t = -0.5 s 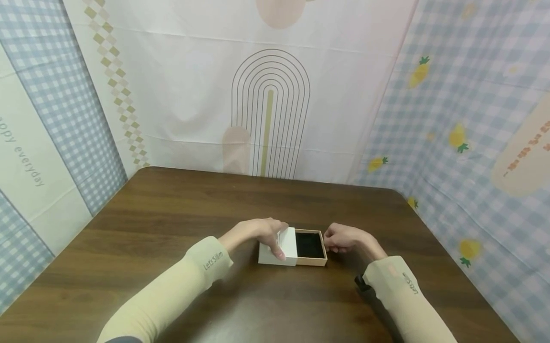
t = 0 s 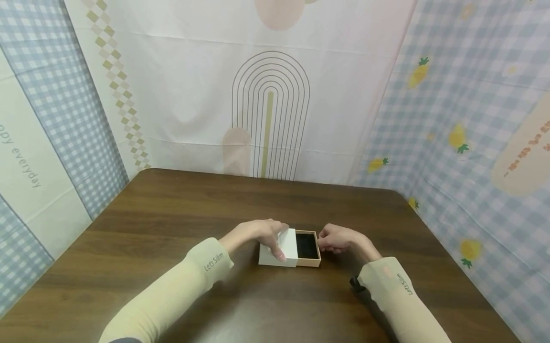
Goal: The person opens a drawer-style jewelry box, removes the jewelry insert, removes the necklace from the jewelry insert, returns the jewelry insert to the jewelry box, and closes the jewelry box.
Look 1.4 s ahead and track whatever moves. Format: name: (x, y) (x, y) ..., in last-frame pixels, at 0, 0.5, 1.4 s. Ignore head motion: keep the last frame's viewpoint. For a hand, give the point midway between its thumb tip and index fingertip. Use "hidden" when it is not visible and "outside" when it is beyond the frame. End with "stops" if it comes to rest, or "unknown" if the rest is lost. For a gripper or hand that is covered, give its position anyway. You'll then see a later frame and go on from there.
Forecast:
right hand: (326, 248) (318, 247) (304, 246)

